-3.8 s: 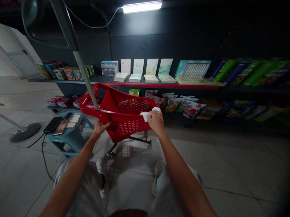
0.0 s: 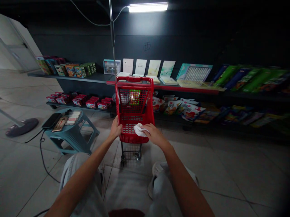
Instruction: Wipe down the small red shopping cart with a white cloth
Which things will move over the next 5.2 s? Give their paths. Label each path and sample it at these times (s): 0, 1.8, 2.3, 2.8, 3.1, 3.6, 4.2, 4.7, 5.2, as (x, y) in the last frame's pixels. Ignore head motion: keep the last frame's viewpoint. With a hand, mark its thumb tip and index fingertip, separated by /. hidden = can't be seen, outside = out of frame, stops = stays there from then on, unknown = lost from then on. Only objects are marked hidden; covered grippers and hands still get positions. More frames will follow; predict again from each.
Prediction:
small red shopping cart: (135, 115) (133, 113) (132, 113) (130, 114) (131, 117) (132, 118) (132, 124) (130, 130) (131, 133)
white cloth: (140, 130) (130, 134) (144, 135) (144, 122) (155, 114) (133, 127) (126, 147) (123, 138) (120, 94)
right hand: (144, 130)/(139, 129) (123, 133)/(125, 130) (144, 134)/(147, 132) (147, 128)/(146, 123) (155, 121)/(156, 118) (137, 130)/(137, 128) (130, 149)/(127, 149) (126, 139)/(124, 138) (121, 101)/(119, 97)

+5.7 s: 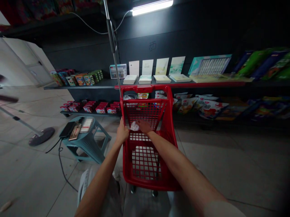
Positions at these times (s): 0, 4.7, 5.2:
small red shopping cart: (147, 142) (151, 132) (149, 131)
white cloth: (135, 127) (142, 151) (149, 138)
left hand: (126, 127)/(124, 115) (131, 121)/(128, 112) (131, 120)/(128, 111)
right hand: (139, 124)/(135, 123) (135, 154)/(136, 151) (139, 148)/(140, 144)

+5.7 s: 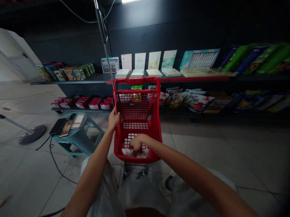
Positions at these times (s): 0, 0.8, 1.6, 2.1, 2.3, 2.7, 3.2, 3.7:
small red shopping cart: (137, 124) (135, 123) (131, 120) (135, 116) (137, 115) (144, 115) (149, 118) (145, 116)
white cloth: (135, 153) (138, 118) (129, 116) (129, 133) (123, 130) (116, 124) (121, 124) (131, 118)
left hand: (119, 113)/(117, 106) (139, 126)/(134, 116) (125, 123)/(126, 116) (125, 143)/(128, 133) (117, 136)/(122, 129) (112, 130)/(113, 124) (116, 130)/(117, 120) (130, 125)/(131, 113)
right hand: (133, 155)/(134, 153) (140, 120)/(134, 118) (143, 120)/(142, 123) (136, 122)/(137, 123) (142, 122)/(139, 120) (170, 111)/(170, 107) (205, 103)/(185, 104) (193, 105)/(179, 102)

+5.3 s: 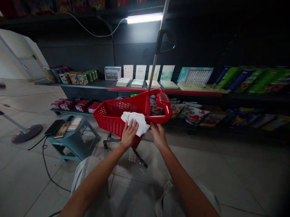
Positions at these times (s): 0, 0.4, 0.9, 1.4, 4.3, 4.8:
small red shopping cart: (129, 118) (132, 119) (131, 119) (135, 115) (139, 118) (139, 119)
white cloth: (136, 122) (116, 121) (122, 122) (129, 124) hidden (125, 136)
left hand: (133, 133)/(138, 124) (113, 129)/(119, 124) unknown
right hand: (151, 123)/(150, 120) (151, 123)/(150, 122) (144, 128)/(146, 125) (150, 122)/(149, 121) (153, 126)/(153, 125) (153, 125)/(152, 124)

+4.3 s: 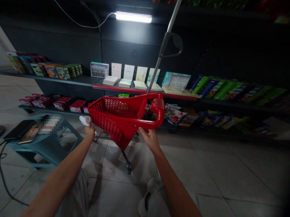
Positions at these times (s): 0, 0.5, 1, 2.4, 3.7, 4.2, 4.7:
small red shopping cart: (125, 119) (126, 120) (125, 118) (121, 118) (118, 121) (116, 120) (114, 121)
white cloth: hidden (111, 138) (123, 145) (137, 125) (145, 133) (142, 134) (136, 136)
right hand: (139, 127)/(139, 126) (138, 127)/(138, 125) (137, 127)/(137, 126) (144, 125)/(144, 118) unknown

